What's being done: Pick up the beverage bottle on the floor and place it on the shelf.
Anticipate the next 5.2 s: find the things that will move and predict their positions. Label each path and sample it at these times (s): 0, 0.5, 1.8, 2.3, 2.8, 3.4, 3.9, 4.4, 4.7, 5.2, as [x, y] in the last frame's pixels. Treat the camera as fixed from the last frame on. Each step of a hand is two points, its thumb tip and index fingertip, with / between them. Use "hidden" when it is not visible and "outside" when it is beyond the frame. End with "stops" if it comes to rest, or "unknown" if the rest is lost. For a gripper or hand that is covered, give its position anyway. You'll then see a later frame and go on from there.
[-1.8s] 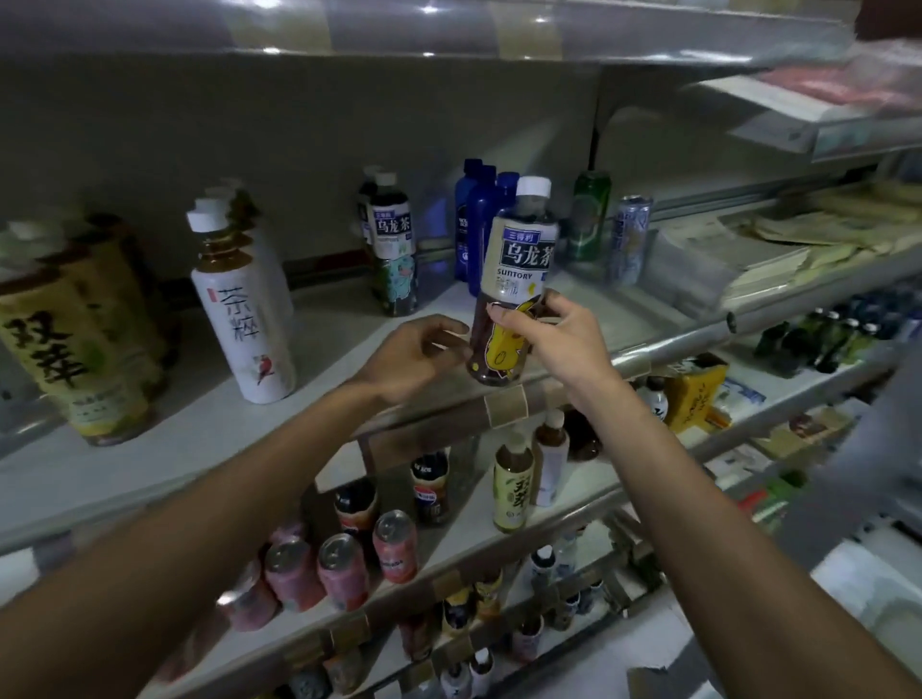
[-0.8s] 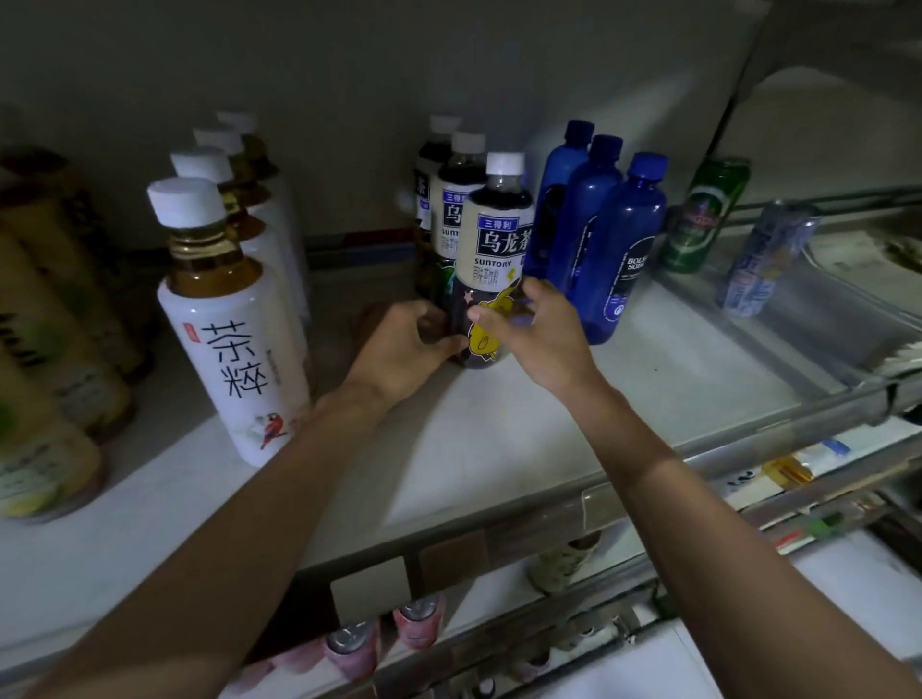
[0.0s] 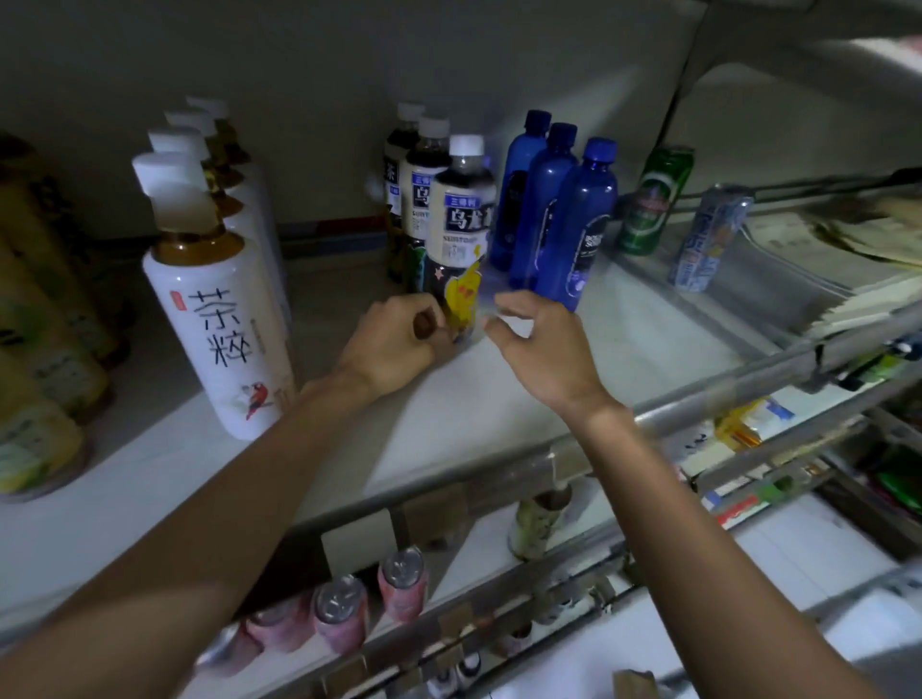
blue soda water bottle: hidden hidden outside outside outside outside outside outside outside [621, 404]
left hand: [449, 334]/[440, 339] [648, 538]/[652, 505] outside outside outside outside outside outside outside [741, 697]/[650, 566]
right hand: [484, 317]/[493, 300] [696, 583]/[699, 514] outside outside outside outside outside outside outside [887, 502]/[818, 453]

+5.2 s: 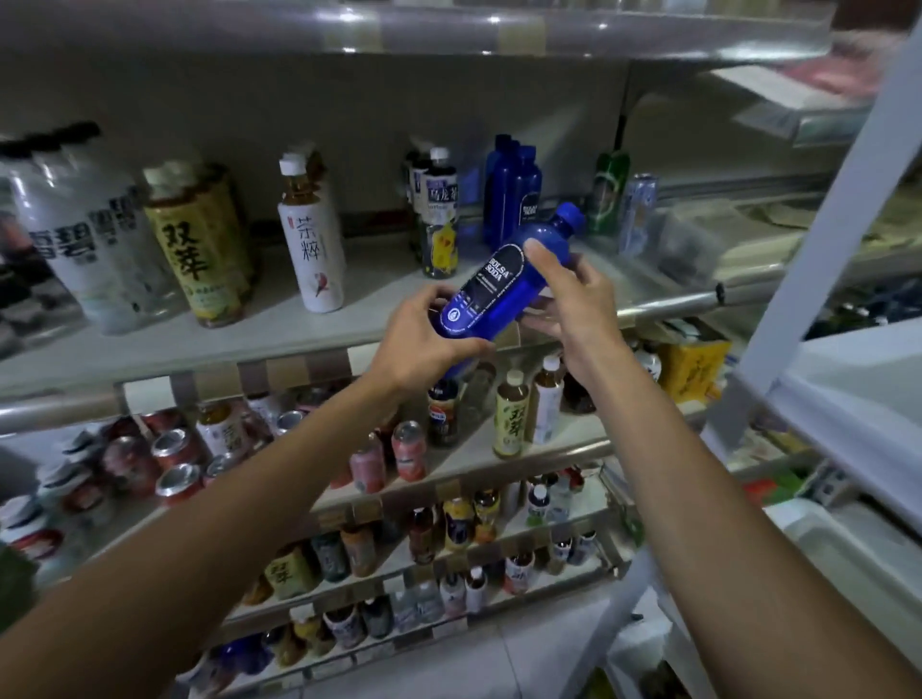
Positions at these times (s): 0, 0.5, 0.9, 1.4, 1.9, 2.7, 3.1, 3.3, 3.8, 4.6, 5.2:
blue soda water bottle: [504, 280] [511, 219] [517, 231] [536, 221] [539, 220] [541, 217] [537, 233] stops
left hand: [495, 350]/[465, 304] [509, 270]/[478, 234] [504, 274]/[501, 249] [527, 262]/[518, 244] [518, 262]/[514, 254] [513, 270]/[517, 267] [525, 286]/[539, 268] [542, 332]/[561, 309] [506, 538]/[526, 512] outside outside
right hand: [523, 248]/[535, 254] [483, 219]/[519, 224] [503, 244]/[524, 225] [515, 249]/[537, 235] [525, 253]/[542, 233] [529, 267]/[549, 259] [556, 307]/[576, 286] [565, 368]/[582, 344] [524, 569]/[549, 534] outside outside

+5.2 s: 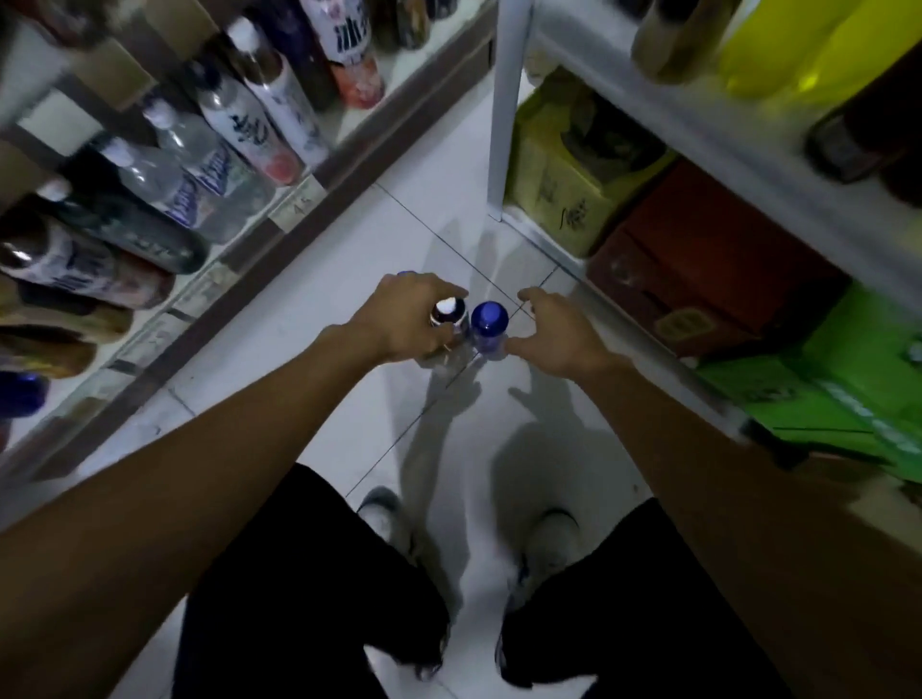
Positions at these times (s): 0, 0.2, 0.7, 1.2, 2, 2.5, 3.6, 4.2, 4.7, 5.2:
blue soda water bottle: [488, 327] [488, 328] [508, 313] [514, 218] hidden hidden hidden hidden hidden hidden
left hand: [455, 329]/[460, 309] [464, 314]/[476, 292] [469, 300]/[477, 283] [489, 267]/[486, 216] unknown
right hand: [500, 346]/[520, 296] [480, 353]/[502, 300] [502, 306]/[518, 285] [515, 205]/[531, 182] unknown

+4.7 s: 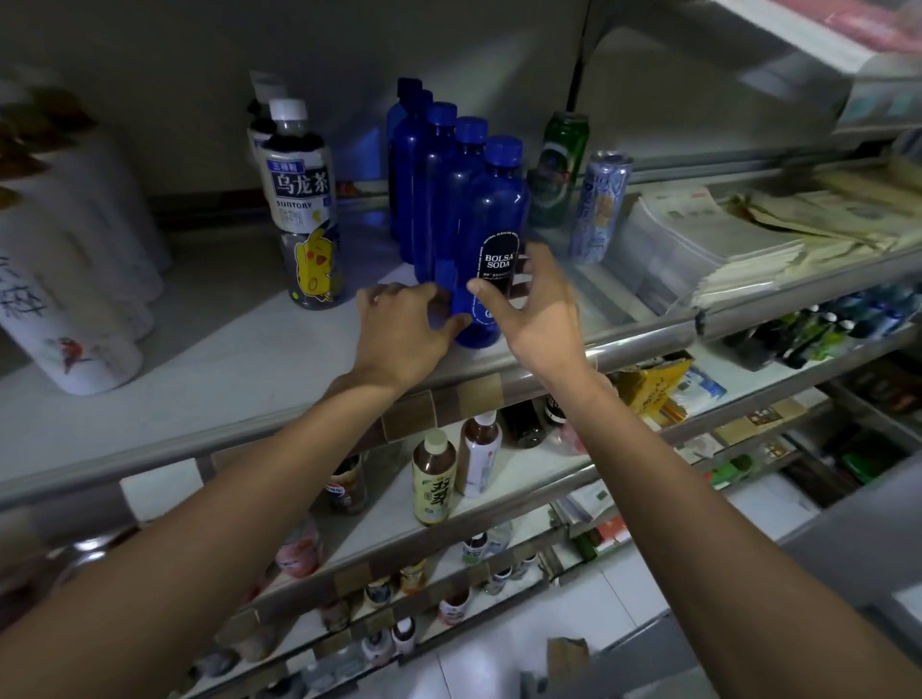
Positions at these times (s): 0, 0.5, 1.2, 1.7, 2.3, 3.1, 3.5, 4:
left hand: [465, 305]/[452, 294] [459, 342]/[464, 315] [446, 491]/[472, 450] outside outside outside outside outside
right hand: [473, 280]/[507, 250] [484, 319]/[502, 293] [467, 514]/[484, 451] outside outside outside outside outside

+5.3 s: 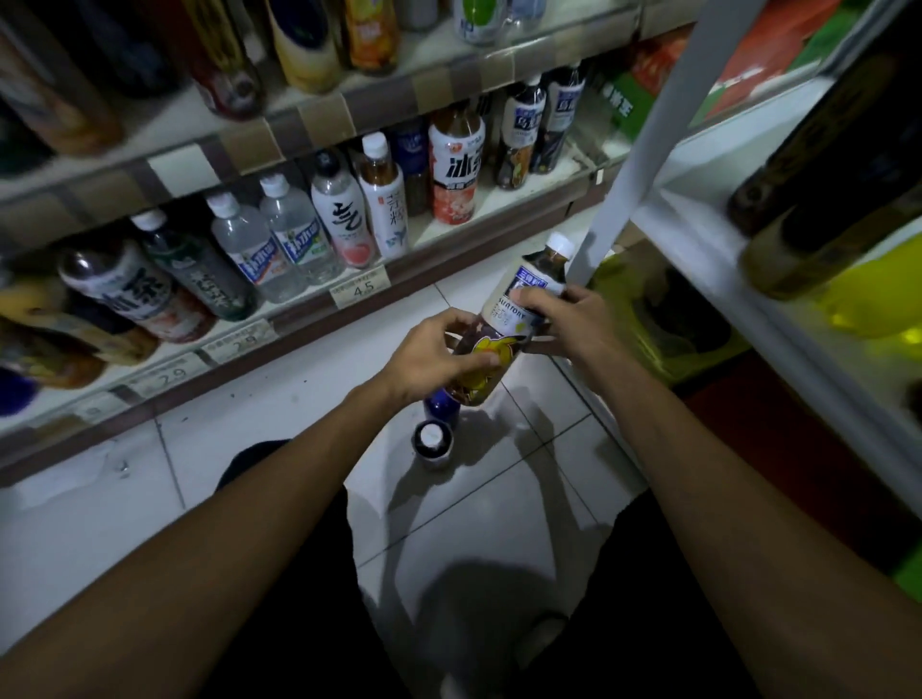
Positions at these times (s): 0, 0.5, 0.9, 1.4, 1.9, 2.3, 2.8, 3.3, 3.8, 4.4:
Suntory oolong tea bottle: [509, 320] outside hidden hidden hidden hidden hidden hidden hidden hidden
left hand: [498, 357]/[484, 328] outside unknown
right hand: [509, 300]/[517, 297] outside unknown

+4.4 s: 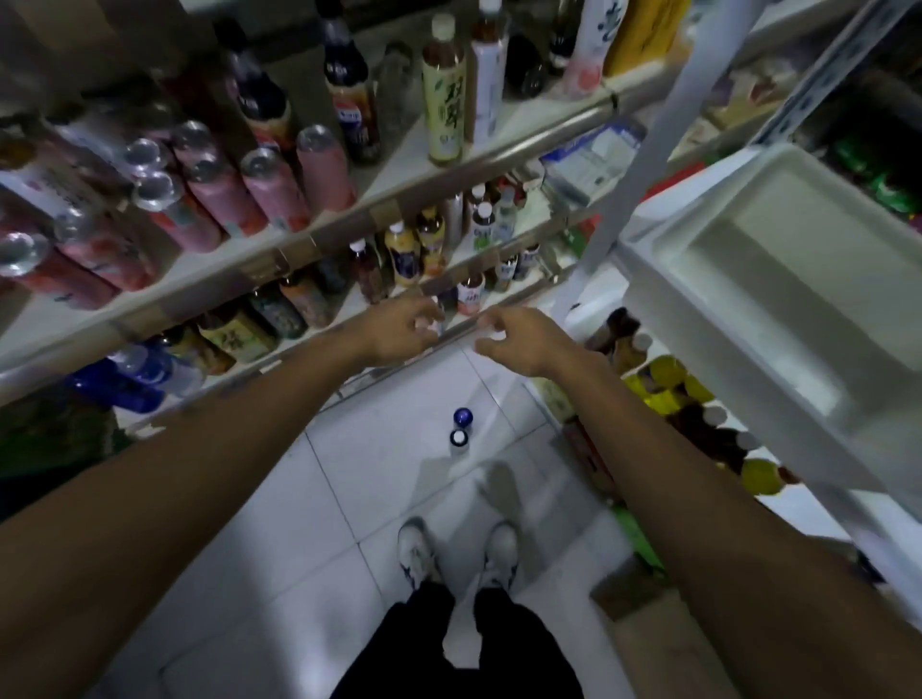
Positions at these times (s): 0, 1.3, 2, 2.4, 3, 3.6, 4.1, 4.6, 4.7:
Suntory oolong tea bottle: [458, 441] [459, 442] [458, 439] [455, 402] [455, 358] outside outside outside outside
left hand: [433, 332]/[440, 314] [438, 423]/[441, 411] [437, 425]/[443, 413] [449, 413]/[446, 403] [452, 380]/[445, 369] [283, 20]/outside outside outside outside
right hand: [475, 341]/[482, 330] [452, 447]/[464, 431] [455, 433]/[464, 421] [462, 386]/[465, 380] [453, 367]/[454, 353] outside outside outside outside

